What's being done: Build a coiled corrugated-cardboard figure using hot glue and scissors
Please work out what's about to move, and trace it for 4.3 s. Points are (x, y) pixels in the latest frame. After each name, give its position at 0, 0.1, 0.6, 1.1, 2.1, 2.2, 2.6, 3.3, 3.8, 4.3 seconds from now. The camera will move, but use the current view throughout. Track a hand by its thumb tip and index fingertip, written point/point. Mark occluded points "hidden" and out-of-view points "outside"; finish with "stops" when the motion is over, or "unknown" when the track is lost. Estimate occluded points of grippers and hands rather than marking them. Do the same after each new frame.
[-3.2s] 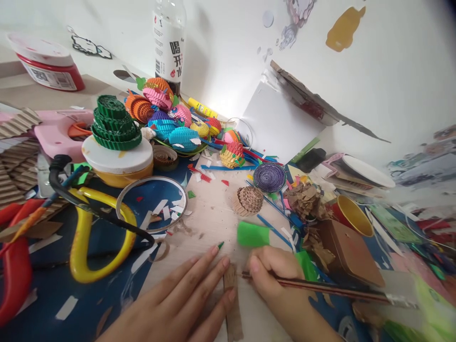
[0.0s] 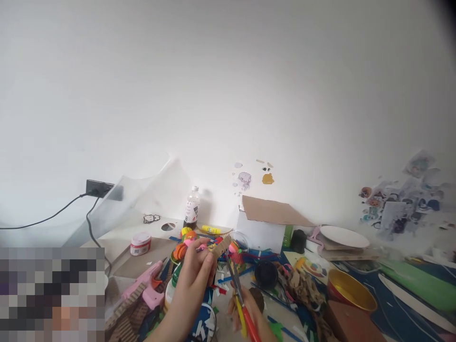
red and yellow scissors: hidden hidden hidden (233, 309) (254, 298) (258, 298) (252, 302) (231, 321) (235, 323) (236, 324)
small brown cardboard strip: (222, 247) (218, 251) (214, 277) (217, 276) (236, 296) (238, 297) (238, 298) (217, 272) (227, 283) (228, 281)
left hand: (211, 250)/(209, 243) (209, 252)/(207, 243) (218, 275)/(217, 262) (216, 273)/(216, 261) (242, 305)/(236, 271) (243, 309)/(238, 273) (238, 293)/(235, 271) (216, 274)/(211, 298) (224, 287)/(219, 313) (224, 286)/(221, 312)

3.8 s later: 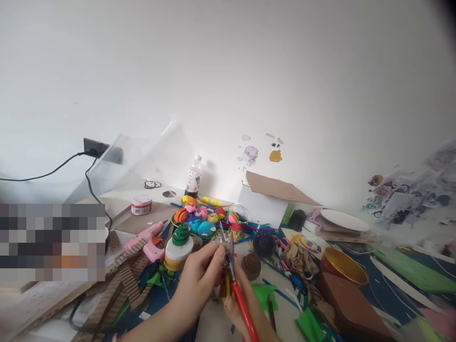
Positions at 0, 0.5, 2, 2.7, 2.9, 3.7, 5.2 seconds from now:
red and yellow scissors: (234, 280) (234, 282) (257, 274) (237, 279) (236, 280) (231, 285) (233, 282)
small brown cardboard strip: (224, 248) (226, 247) (237, 280) (220, 241) (218, 241) (223, 252) (218, 242)
left hand: (224, 248)/(217, 271) (225, 247)/(220, 270) (241, 278)/(227, 295) (216, 241)/(211, 264) (218, 243)/(213, 264) (220, 253)/(217, 275) (218, 242)/(210, 263)
right hand: (229, 300)/(218, 255) (229, 293)/(214, 266) (236, 275)/(241, 255) (234, 291)/(219, 264) unknown

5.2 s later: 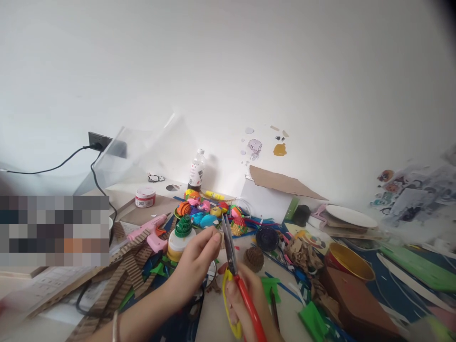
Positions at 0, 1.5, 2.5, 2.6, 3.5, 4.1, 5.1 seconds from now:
small brown cardboard strip: (220, 234) (223, 234) (225, 239) (225, 239) (225, 241) stops
left hand: (220, 233)/(212, 254) (220, 235)/(218, 252) (222, 240)/(221, 256) (222, 241)/(221, 257) stops
right hand: (228, 281)/(218, 278) (228, 285)/(218, 258) (230, 292)/(214, 259) (229, 293)/(214, 258) (228, 294)/(214, 254) (227, 293)/(212, 266) (227, 290)/(212, 262)

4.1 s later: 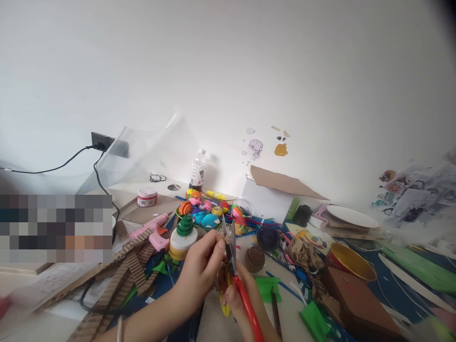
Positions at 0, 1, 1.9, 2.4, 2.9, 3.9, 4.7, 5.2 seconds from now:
red and yellow scissors: (234, 275) (234, 273) (243, 267) (243, 266) (244, 266) (264, 265) (239, 270) (237, 272)
small brown cardboard strip: (226, 239) (228, 241) (228, 237) (237, 247) (238, 251) (245, 258) (224, 233) (229, 239)
left hand: (224, 240)/(222, 257) (226, 239)/(223, 259) (227, 232)/(224, 251) (237, 246)/(233, 262) (240, 249)/(234, 269) (245, 258)/(235, 277) (223, 233)/(219, 250) (233, 240)/(224, 257)
right hand: (229, 290)/(213, 264) (229, 287)/(213, 261) (232, 268)/(227, 259) (233, 268)/(227, 251) (233, 266)/(225, 254) (245, 263)/(249, 244) (225, 288)/(226, 251) (224, 287)/(220, 252)

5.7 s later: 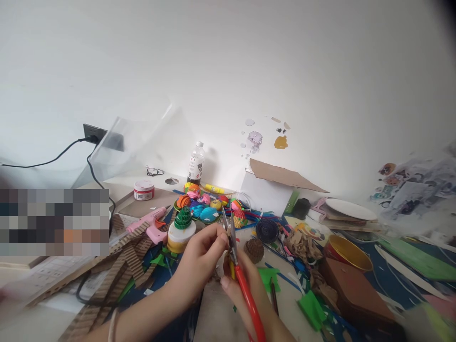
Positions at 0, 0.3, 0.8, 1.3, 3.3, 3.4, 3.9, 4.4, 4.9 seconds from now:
right hand: (221, 278)/(218, 246) (220, 278)/(217, 250) (221, 280)/(217, 256) (221, 282)/(216, 251) (220, 285)/(213, 250) (223, 286)/(216, 253) (224, 287)/(218, 245) unknown

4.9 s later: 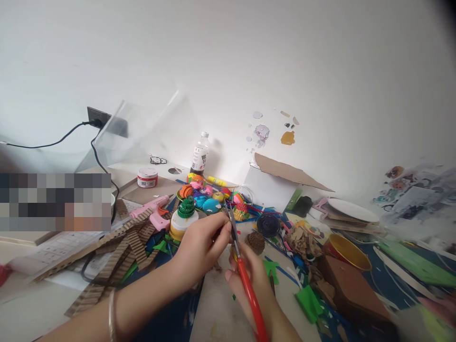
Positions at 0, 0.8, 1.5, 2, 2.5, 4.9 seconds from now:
left hand: (228, 225)/(224, 242) (226, 224)/(223, 239) (225, 224)/(223, 236) (224, 221)/(220, 237) (229, 219)/(222, 236) (189, 197)/(194, 209)

